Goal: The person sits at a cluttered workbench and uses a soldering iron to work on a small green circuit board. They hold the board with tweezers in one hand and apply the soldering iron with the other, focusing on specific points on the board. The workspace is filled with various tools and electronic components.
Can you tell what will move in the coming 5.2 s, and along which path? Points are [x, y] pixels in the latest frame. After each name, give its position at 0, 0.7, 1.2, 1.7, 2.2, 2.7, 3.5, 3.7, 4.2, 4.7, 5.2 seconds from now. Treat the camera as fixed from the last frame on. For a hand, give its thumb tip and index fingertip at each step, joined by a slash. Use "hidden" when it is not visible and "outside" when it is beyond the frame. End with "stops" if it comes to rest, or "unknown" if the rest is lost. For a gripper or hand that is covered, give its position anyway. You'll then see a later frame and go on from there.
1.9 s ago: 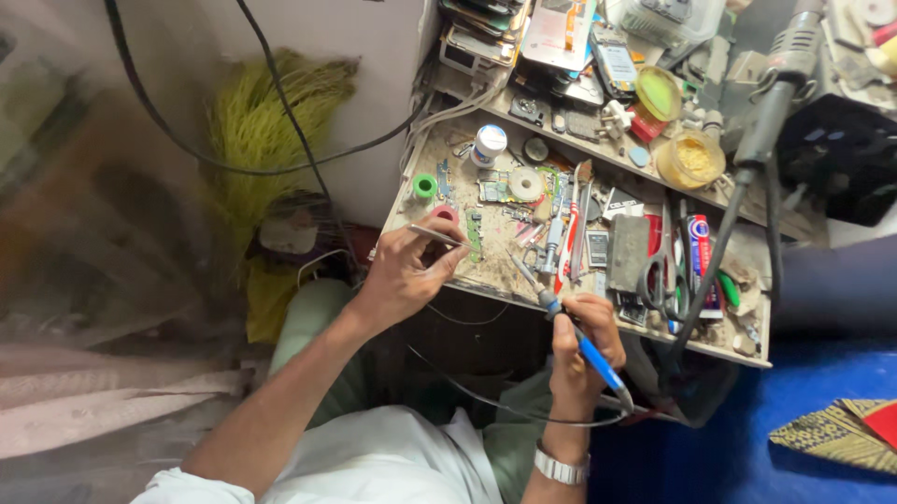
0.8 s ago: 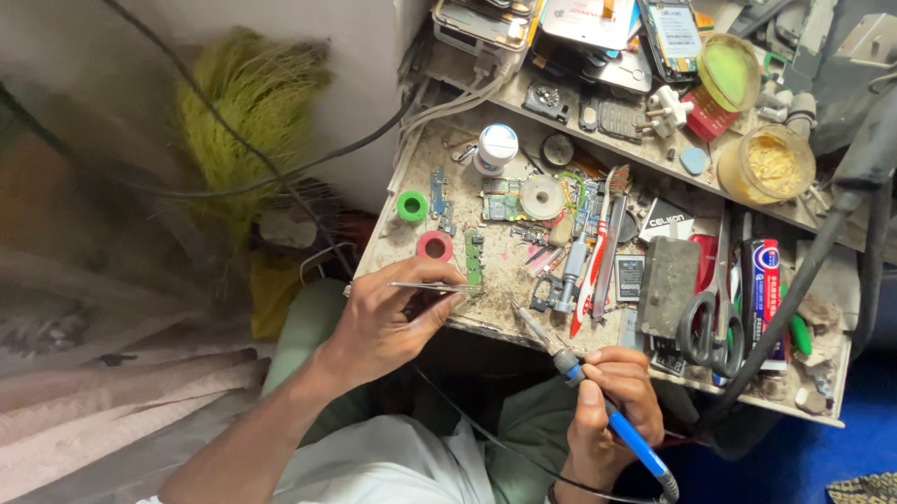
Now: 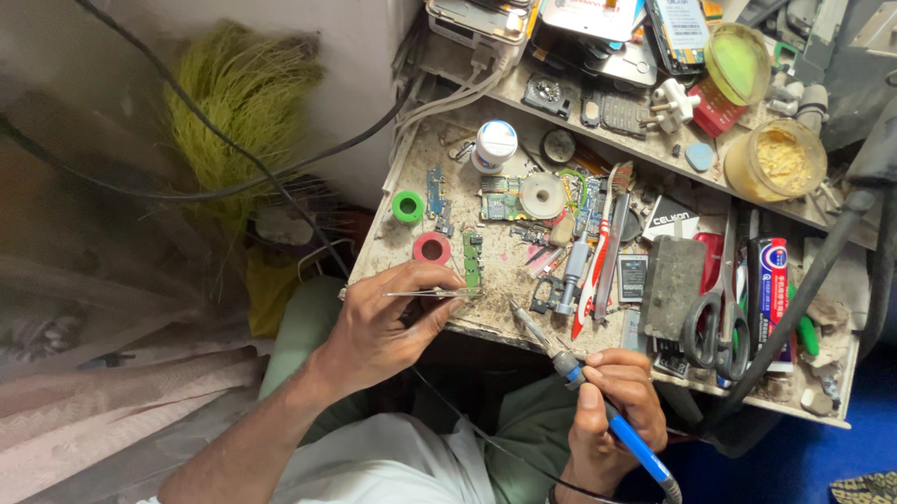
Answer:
right hand: [584, 383]/[590, 375] [580, 377]/[586, 368] [580, 376]/[586, 366] [581, 372]/[586, 364] [583, 372]/[589, 364] [577, 378]/[588, 362] [590, 374]/[596, 361] stops

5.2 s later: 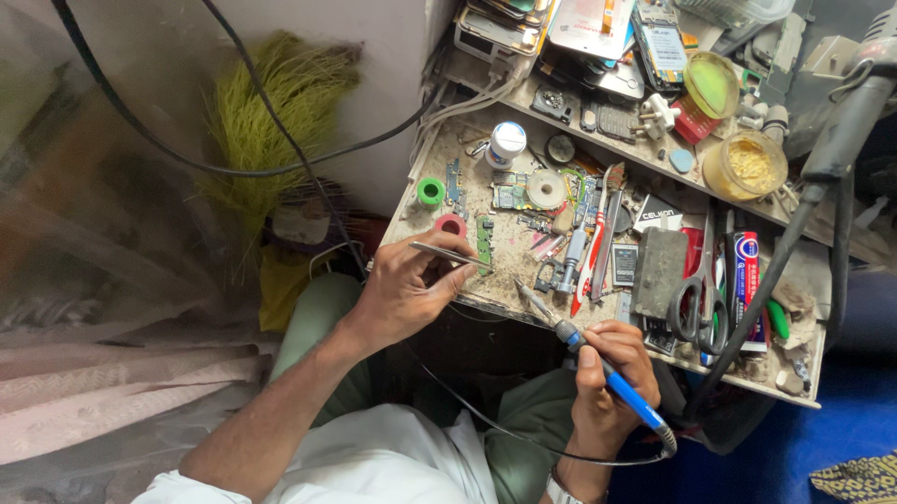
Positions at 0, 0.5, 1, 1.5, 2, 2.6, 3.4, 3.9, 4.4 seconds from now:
blue soldering iron: [591, 357] [592, 358] [592, 359] [592, 358] [591, 359] [599, 356] [619, 455] [602, 407] [439, 343]
metal tweezers: [451, 255] [450, 254] [451, 255] [450, 255] [452, 255] [451, 253] [508, 272] [546, 284] [546, 284]
left hand: [474, 272]/[469, 255] [474, 272]/[470, 255] [475, 271]/[469, 254] [474, 272]/[471, 254] [474, 272]/[470, 254] [474, 270]/[468, 253] [535, 261]/[527, 183] [521, 414]/[516, 381] [419, 377]/[436, 360]
right hand: [583, 349]/[589, 337] [582, 348]/[588, 337] [584, 349]/[589, 337] [583, 349]/[587, 336] [582, 349]/[588, 336] [590, 349]/[596, 335] [604, 467]/[629, 449] [570, 421]/[599, 400] [563, 338]/[576, 318]

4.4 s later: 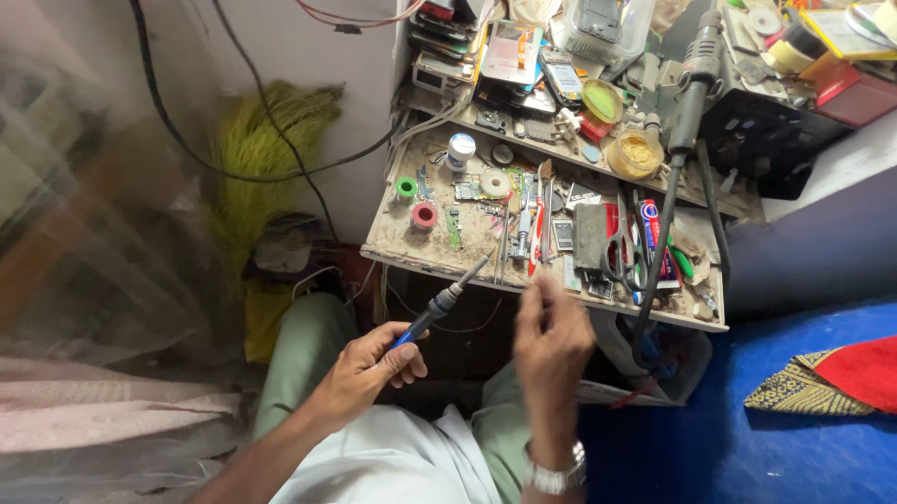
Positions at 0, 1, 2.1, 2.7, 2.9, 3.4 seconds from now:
blue soldering iron: [425, 319] [428, 335] [432, 340] [416, 345] [420, 341] [431, 339]
flat metal blade cutter: [547, 224] [601, 303] [500, 325] [476, 312] [485, 311] [508, 279]
left hand: [411, 347]/[423, 337] [409, 340]/[431, 355] [423, 348]/[436, 356] [408, 356]/[421, 359] [412, 357]/[424, 359] [424, 352]/[435, 357]
right hand: [525, 296]/[533, 278] [665, 284]/[665, 268] [504, 337]/[502, 318] [481, 325]/[492, 302] [490, 321]/[500, 304] [507, 285]/[520, 288]

